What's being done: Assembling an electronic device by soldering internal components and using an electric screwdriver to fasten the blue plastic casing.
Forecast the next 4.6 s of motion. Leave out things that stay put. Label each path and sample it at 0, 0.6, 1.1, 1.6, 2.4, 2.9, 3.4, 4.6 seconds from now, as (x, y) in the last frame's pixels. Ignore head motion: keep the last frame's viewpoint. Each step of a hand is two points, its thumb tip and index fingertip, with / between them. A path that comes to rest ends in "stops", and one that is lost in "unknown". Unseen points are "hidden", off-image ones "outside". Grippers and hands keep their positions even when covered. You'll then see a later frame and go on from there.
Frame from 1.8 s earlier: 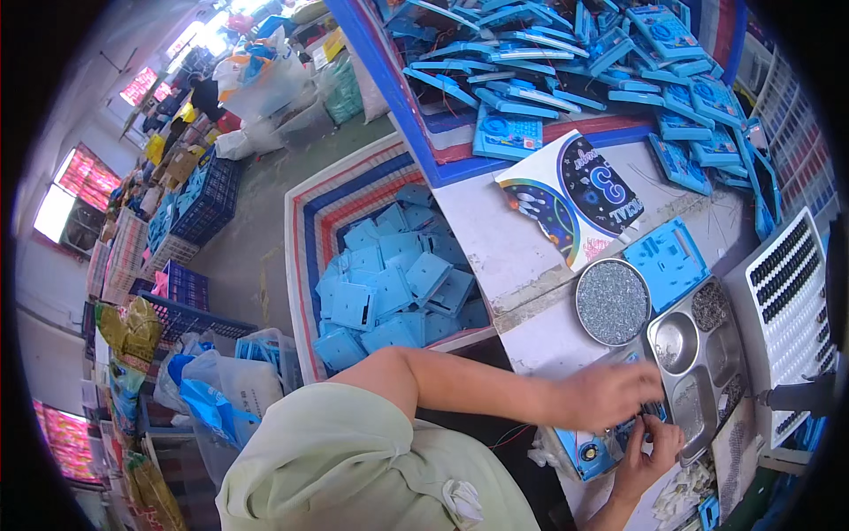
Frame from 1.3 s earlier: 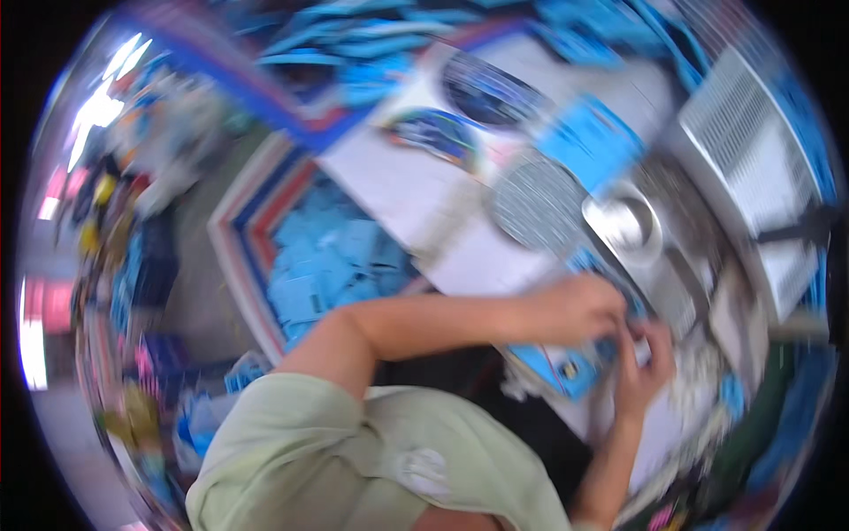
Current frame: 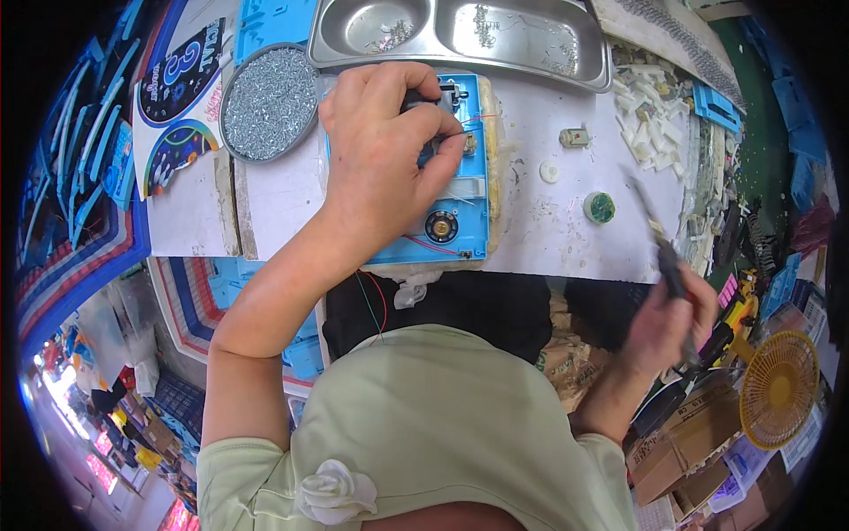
black soldering iron: (669, 263) (564, 223) (551, 218) (578, 230) (571, 231) (560, 234) (554, 235) (595, 227)
left hand: (446, 143)/(445, 133) (445, 146)/(446, 132) (445, 145)/(449, 132) (445, 145)/(446, 130) (441, 159)/(440, 147) (445, 157)/(447, 147) unknown
right hand: (678, 302)/(686, 276) (555, 246)/(574, 220) (543, 239)/(559, 216) (568, 252)/(590, 230) (561, 255)/(581, 231) (548, 255)/(568, 232) (547, 256)/(559, 237) (581, 255)/(606, 225)

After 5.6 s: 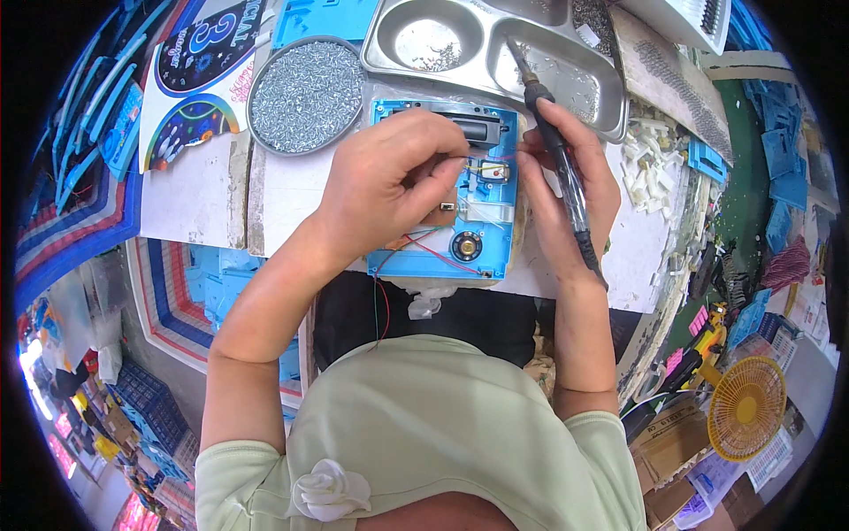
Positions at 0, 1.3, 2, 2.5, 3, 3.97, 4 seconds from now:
black soldering iron: (552, 135) (548, 244) (530, 238) (530, 238) (542, 240) (530, 228) (530, 227)
left hand: (450, 161)/(454, 151) (436, 157)/(430, 149) (435, 156)/(430, 146) (433, 156)/(428, 149) (433, 156)/(428, 149) (441, 156)/(431, 153) (441, 156)/(431, 154)
right hand: (521, 156)/(542, 105) (530, 259)/(550, 233) (514, 249)/(524, 228) (517, 251)/(519, 236) (528, 255)/(536, 236) (518, 238)/(524, 217) (518, 238)/(524, 217)

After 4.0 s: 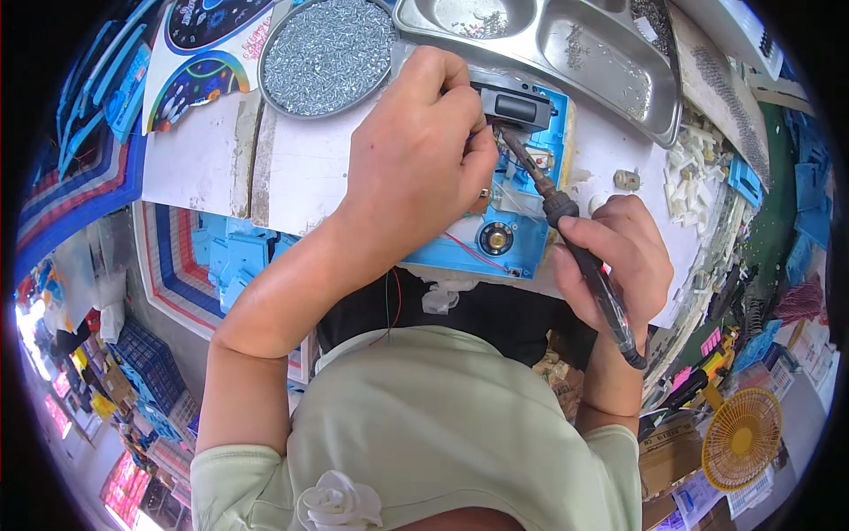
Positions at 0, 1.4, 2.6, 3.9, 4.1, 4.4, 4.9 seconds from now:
black soldering iron: (570, 228) (600, 246) (619, 300) (616, 292) stops
left hand: (478, 134)/(466, 130) (473, 130)/(466, 122) (481, 215)/(493, 207) (477, 216)/(489, 208) (477, 217)/(490, 209) (482, 218)/(497, 212) (466, 189)/(487, 182)
right hand: (554, 237)/(568, 217) (581, 254)/(602, 237) (621, 312)/(631, 289) (609, 304)/(623, 277) unknown

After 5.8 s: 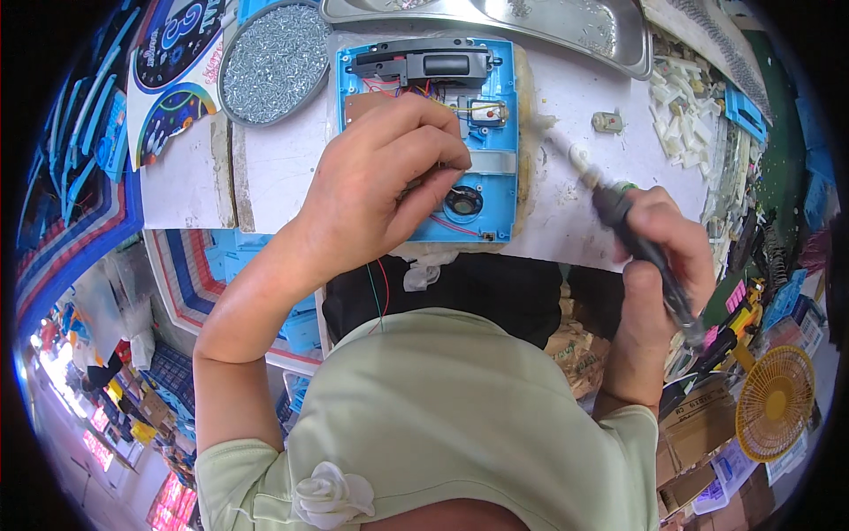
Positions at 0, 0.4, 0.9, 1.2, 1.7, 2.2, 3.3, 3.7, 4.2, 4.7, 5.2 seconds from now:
black soldering iron: (621, 220) (503, 185) (594, 237) (569, 252) (561, 262) (580, 231) (775, 338) (775, 268) stops
left hand: (439, 169)/(454, 157) (436, 179)/(446, 165) (442, 189)/(454, 178) (443, 187)/(451, 178) (446, 188)/(449, 176) (448, 190)/(452, 177) (431, 188)/(443, 162) (401, 171)/(415, 141) (441, 151)/(462, 124) (451, 150)/(479, 118) (456, 152)/(483, 121)
right hand: (612, 269)/(635, 207) (459, 235)/(487, 180) (586, 257)/(606, 225) (569, 267)/(578, 244) (566, 275)/(567, 254) (581, 236)/(579, 208) (777, 305)/(776, 302) (577, 204)/(586, 196) (510, 118)/(529, 121) (514, 114)/(538, 118) (517, 109)/(533, 120)

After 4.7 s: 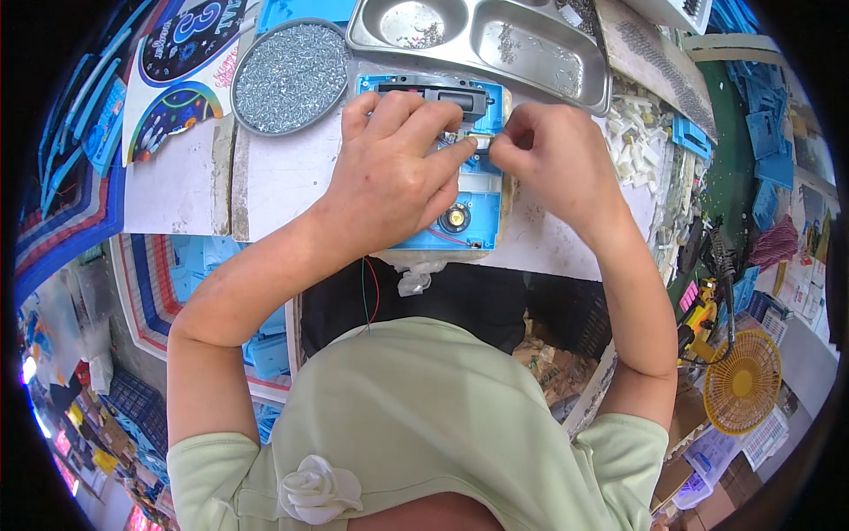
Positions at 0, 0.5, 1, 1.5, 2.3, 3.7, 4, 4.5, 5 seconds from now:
blue plastic back cover: hidden hidden hidden hidden hidden hidden (704, 194) (674, 141) (660, 118)
left hand: (444, 173)/(471, 146) (449, 175)/(475, 149) (431, 163)/(454, 124) (439, 160)/(461, 138) (443, 160)/(467, 132) (371, 105)/(378, 85) (413, 144)/(401, 119) (407, 128)/(399, 116) (441, 156)/(433, 111)
right hand: (498, 145)/(516, 148) (500, 140)/(510, 150) (492, 145)/(504, 135) (499, 137)/(518, 110) (653, 528)/outside unknown

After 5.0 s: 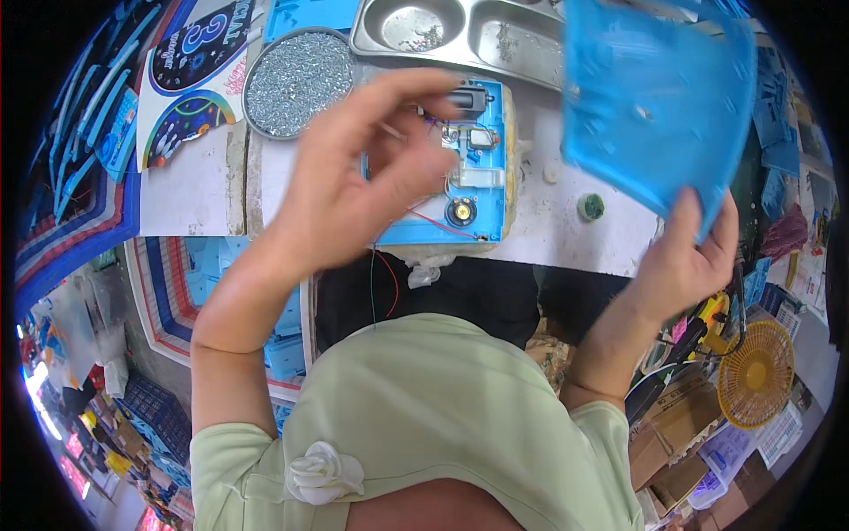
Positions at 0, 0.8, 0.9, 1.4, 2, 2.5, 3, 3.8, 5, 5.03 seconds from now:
blue plastic back cover: (655, 106) (458, 156) (453, 149) (438, 156) stops
left hand: (443, 149)/(434, 108) (430, 194)/(383, 93) (428, 186)/(380, 89) (389, 213)/(363, 153) (296, 102)/(288, 102) (347, 102)/(333, 104) (376, 118)/(369, 105) (479, 130)/(475, 132) (294, 104)/(286, 99) (293, 103)/(284, 98)
right hand: (676, 187)/(698, 168) (503, 215)/(527, 168) (501, 202)/(517, 159) (495, 200)/(487, 150) (458, 122)/(460, 106) (338, 47)/(346, 42) (505, 100)/(515, 92) (496, 187)/(527, 158) (495, 162)/(494, 146) (494, 163)/(493, 146)

